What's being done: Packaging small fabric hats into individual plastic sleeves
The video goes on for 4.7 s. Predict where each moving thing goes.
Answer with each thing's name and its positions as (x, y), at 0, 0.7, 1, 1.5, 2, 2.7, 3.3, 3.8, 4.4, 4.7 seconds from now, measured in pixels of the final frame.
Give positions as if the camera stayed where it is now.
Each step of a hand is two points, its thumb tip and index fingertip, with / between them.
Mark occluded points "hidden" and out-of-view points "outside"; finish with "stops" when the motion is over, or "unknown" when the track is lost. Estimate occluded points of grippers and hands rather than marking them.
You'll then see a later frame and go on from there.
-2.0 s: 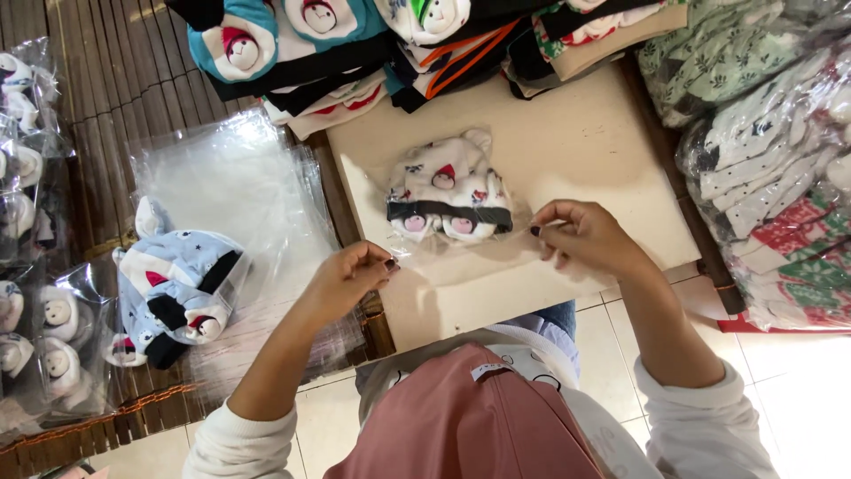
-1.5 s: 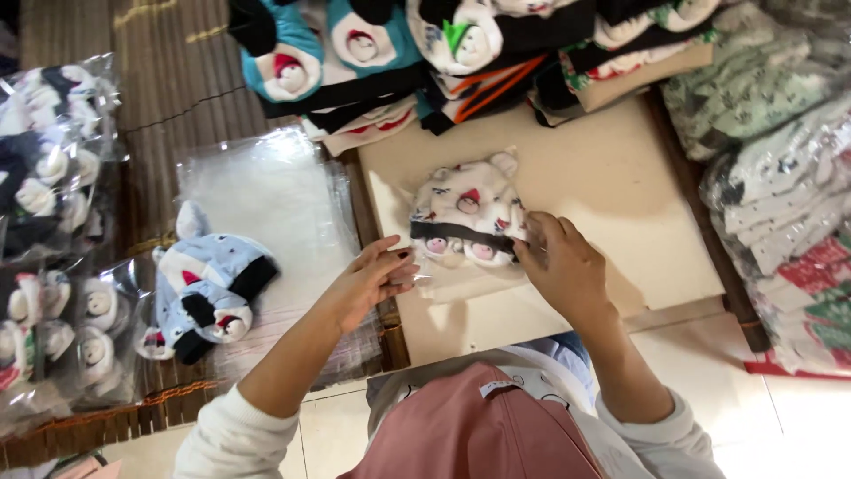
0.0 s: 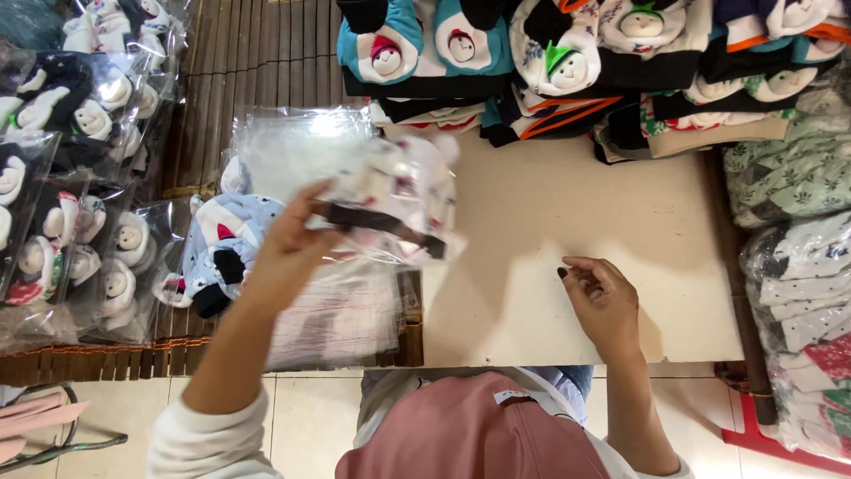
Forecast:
white patterned hat set in plastic sleeve: (392, 202) (239, 52) (237, 46) (243, 61) stops
clear plastic sleeve: hidden hidden hidden hidden (324, 230) (311, 237) (519, 271) (517, 277) (511, 274) (507, 270)
left hand: (341, 231)/(332, 176) (236, 79)/(210, 77) (235, 88)/(220, 91) (263, 68)/(228, 34) (349, 223)/(342, 184) (246, 216)/(246, 176) (528, 309)/(524, 260) (487, 295)/(476, 244) (482, 291)/(466, 246) (478, 290)/(466, 243)
right hand: (563, 276)/(564, 263) (576, 271)/(571, 266) (576, 268)/(571, 264) (574, 267)/(570, 265) (570, 268)/(566, 266) (569, 274)/(563, 265) (534, 260)/(539, 219) (515, 264)/(533, 218) (707, 37)/outside outside

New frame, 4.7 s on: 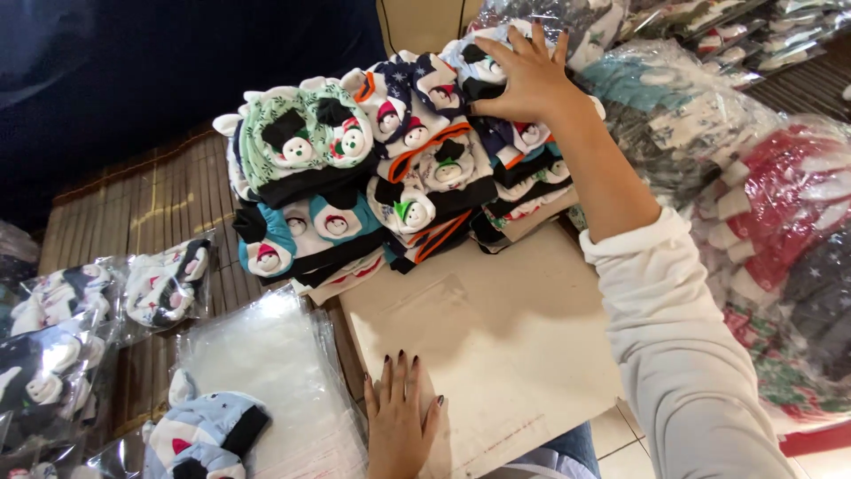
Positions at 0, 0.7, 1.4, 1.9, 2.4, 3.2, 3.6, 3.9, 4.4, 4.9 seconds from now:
clear plastic sleeve: (445, 373) (442, 368) (434, 352) stops
light blue hat with green-capped snowman: (495, 64) (465, 215) (438, 351) (432, 339) (435, 335) (435, 335) (433, 332) (435, 333) (440, 329) (444, 328)
light blue snowman bootie: hidden hidden (456, 327) (455, 322) (530, 315) (484, 359) (460, 351) (461, 357) (477, 350) hidden
light blue snowman bootie: (480, 63) (457, 215) (434, 370) (421, 354) (415, 346) (417, 345) (417, 343) (420, 339) (424, 343) (445, 363)
left hand: (440, 402)/(414, 360) (442, 398)/(417, 356) (429, 407)/(410, 361) (463, 398)/(450, 359) (447, 375)/(442, 356) (437, 363)/(429, 343) (439, 349)/(427, 338) (441, 347)/(431, 338) (447, 358)/(437, 345) (460, 396)/(430, 336)

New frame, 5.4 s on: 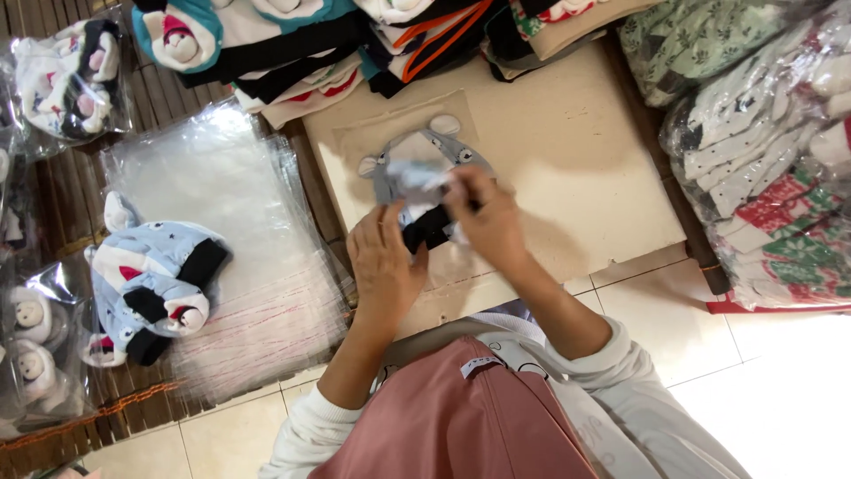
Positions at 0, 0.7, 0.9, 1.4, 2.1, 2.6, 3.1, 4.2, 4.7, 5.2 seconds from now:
clear plastic sleeve: (423, 202) (423, 202) (423, 202) (423, 202) (423, 202) (423, 202) (423, 202) (423, 202) (423, 202) (397, 185)
light blue hat with green-capped snowman: (425, 173) (421, 170) (420, 170) (423, 171) (410, 174) (410, 174) (410, 174) (403, 161) (397, 162) (451, 152)
light blue snowman bootie: hidden (473, 216) (473, 216) (473, 216) (464, 225) (461, 214) (451, 221) hidden hidden hidden
light blue snowman bootie: (420, 182) (430, 193) (429, 194) (429, 232) (429, 243) (422, 239) (416, 242) (427, 218) hidden hidden
left hand: (425, 244)/(399, 196) (422, 207)/(412, 208) (420, 205)/(412, 207) (419, 210)/(409, 211) (431, 262)/(428, 245) (405, 249)/(407, 253) (418, 254)/(409, 236) (386, 215)/(400, 192) (410, 233)/(392, 177) (415, 251)/(412, 221)
right hand: (453, 195)/(452, 179) (433, 248)/(443, 245) (427, 251)/(430, 249) (437, 250)/(423, 221) (476, 247)/(477, 226) (484, 213)/(478, 210) (461, 230)/(457, 217) (448, 178)/(440, 151) (428, 202)/(427, 180) (483, 184)/(491, 171)

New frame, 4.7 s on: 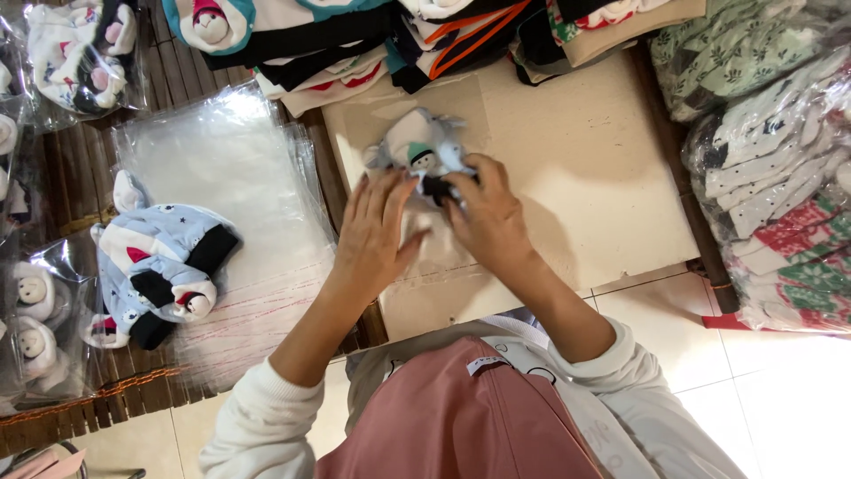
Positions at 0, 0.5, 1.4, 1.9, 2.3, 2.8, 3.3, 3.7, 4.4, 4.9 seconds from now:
clear plastic sleeve: (425, 184) (436, 183) (439, 182) (438, 171) (433, 157) (435, 163) (442, 160) (458, 166) (452, 182) (437, 170)
light blue hat with green-capped snowman: (423, 157) (482, 151) (526, 150) (543, 162) (482, 266) (484, 248) (485, 230) (474, 217) (468, 208) (475, 226)
left hand: (429, 230)/(416, 172) (432, 249)/(431, 218) (434, 244)/(429, 228) (445, 218)/(427, 179) (427, 212)/(425, 172) (430, 217)/(437, 196) (436, 206)/(448, 189) (480, 224)/(489, 199) (477, 248)/(487, 223) (465, 244)/(470, 209)
right hand: (447, 200)/(449, 178) (509, 186)/(518, 173) (547, 194)/(561, 188) (564, 202)/(576, 196) (544, 295)/(546, 269) (532, 278)/(530, 258) (516, 263)/(521, 241) (507, 251)/(515, 232) (484, 257)/(490, 242) (479, 284)/(482, 244)

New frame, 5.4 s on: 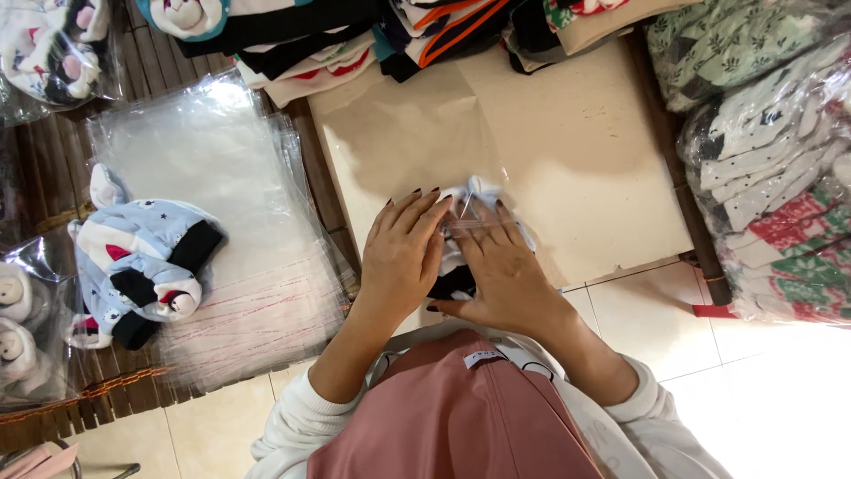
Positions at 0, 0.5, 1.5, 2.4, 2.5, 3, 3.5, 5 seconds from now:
clear plastic sleeve: (419, 162) (423, 161) (428, 166) (427, 162) (428, 161) (432, 163) (413, 171) (439, 173)
light blue hat with green-capped snowman: (465, 237) (459, 234) (457, 224) (460, 215) (458, 214) (455, 194) (432, 190) (443, 202)
light blue snowman bootie: hidden hidden (496, 270) (496, 257) (491, 260) (494, 235) hidden (485, 266)
left hand: (440, 230)/(451, 196) (447, 240)/(455, 202) (453, 280)/(453, 255) (428, 242)/(432, 213) (427, 243)/(432, 213) (446, 241)/(452, 225) (444, 259)/(451, 241) (405, 267)/(400, 241)
right hand: (425, 310)/(448, 219) (439, 290)/(457, 217) (463, 308)/(484, 253) (467, 284)/(496, 231) (461, 286)/(493, 239) (482, 236)/(496, 228) (472, 246)/(472, 215) (511, 253)/(508, 222)

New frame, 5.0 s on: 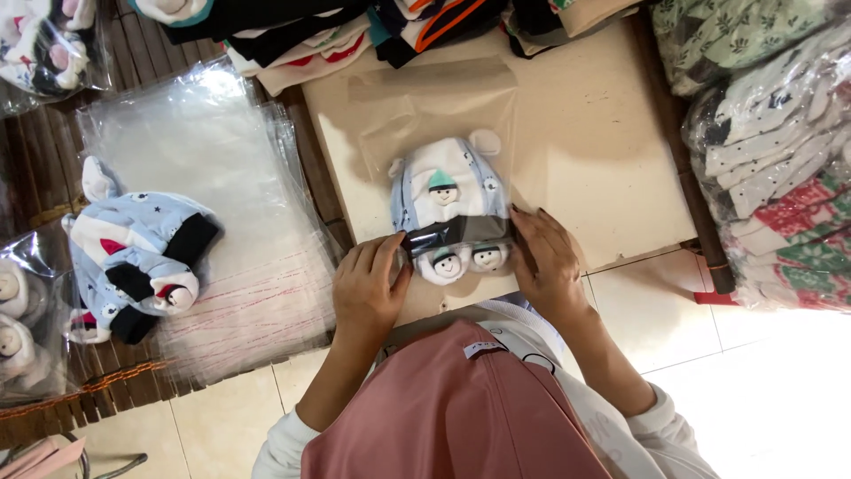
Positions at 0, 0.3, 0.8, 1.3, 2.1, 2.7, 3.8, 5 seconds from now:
clear plastic sleeve: (441, 162) (450, 164) (458, 141) (452, 177) (449, 162) (452, 175) (436, 182) outside
light blue hat with green-capped snowman: (445, 192) (447, 173) (453, 145) (447, 143) (444, 136) (449, 155) (431, 167) outside
light blue snowman bootie: (488, 257) (500, 225) (494, 136) (484, 200) (481, 186) (490, 204) (483, 230) outside
light blue snowman bootie: (444, 263) (454, 226) (437, 130) (442, 208) (435, 194) (442, 211) (437, 244) outside
left hand: (407, 258)/(402, 232) (397, 218)/(401, 194) (354, 162)/(368, 134) (380, 223)/(377, 203) (380, 228)/(384, 218) (384, 245)/(388, 234) (384, 206)/(381, 194) (14, 40)/outside
right hand: (514, 244)/(512, 212) (527, 194)/(521, 181) (570, 105)/(579, 127) (563, 187)/(557, 175) (544, 199)/(539, 194) (552, 212)/(552, 204) (505, 208)/(514, 172) (502, 201)/(495, 188)

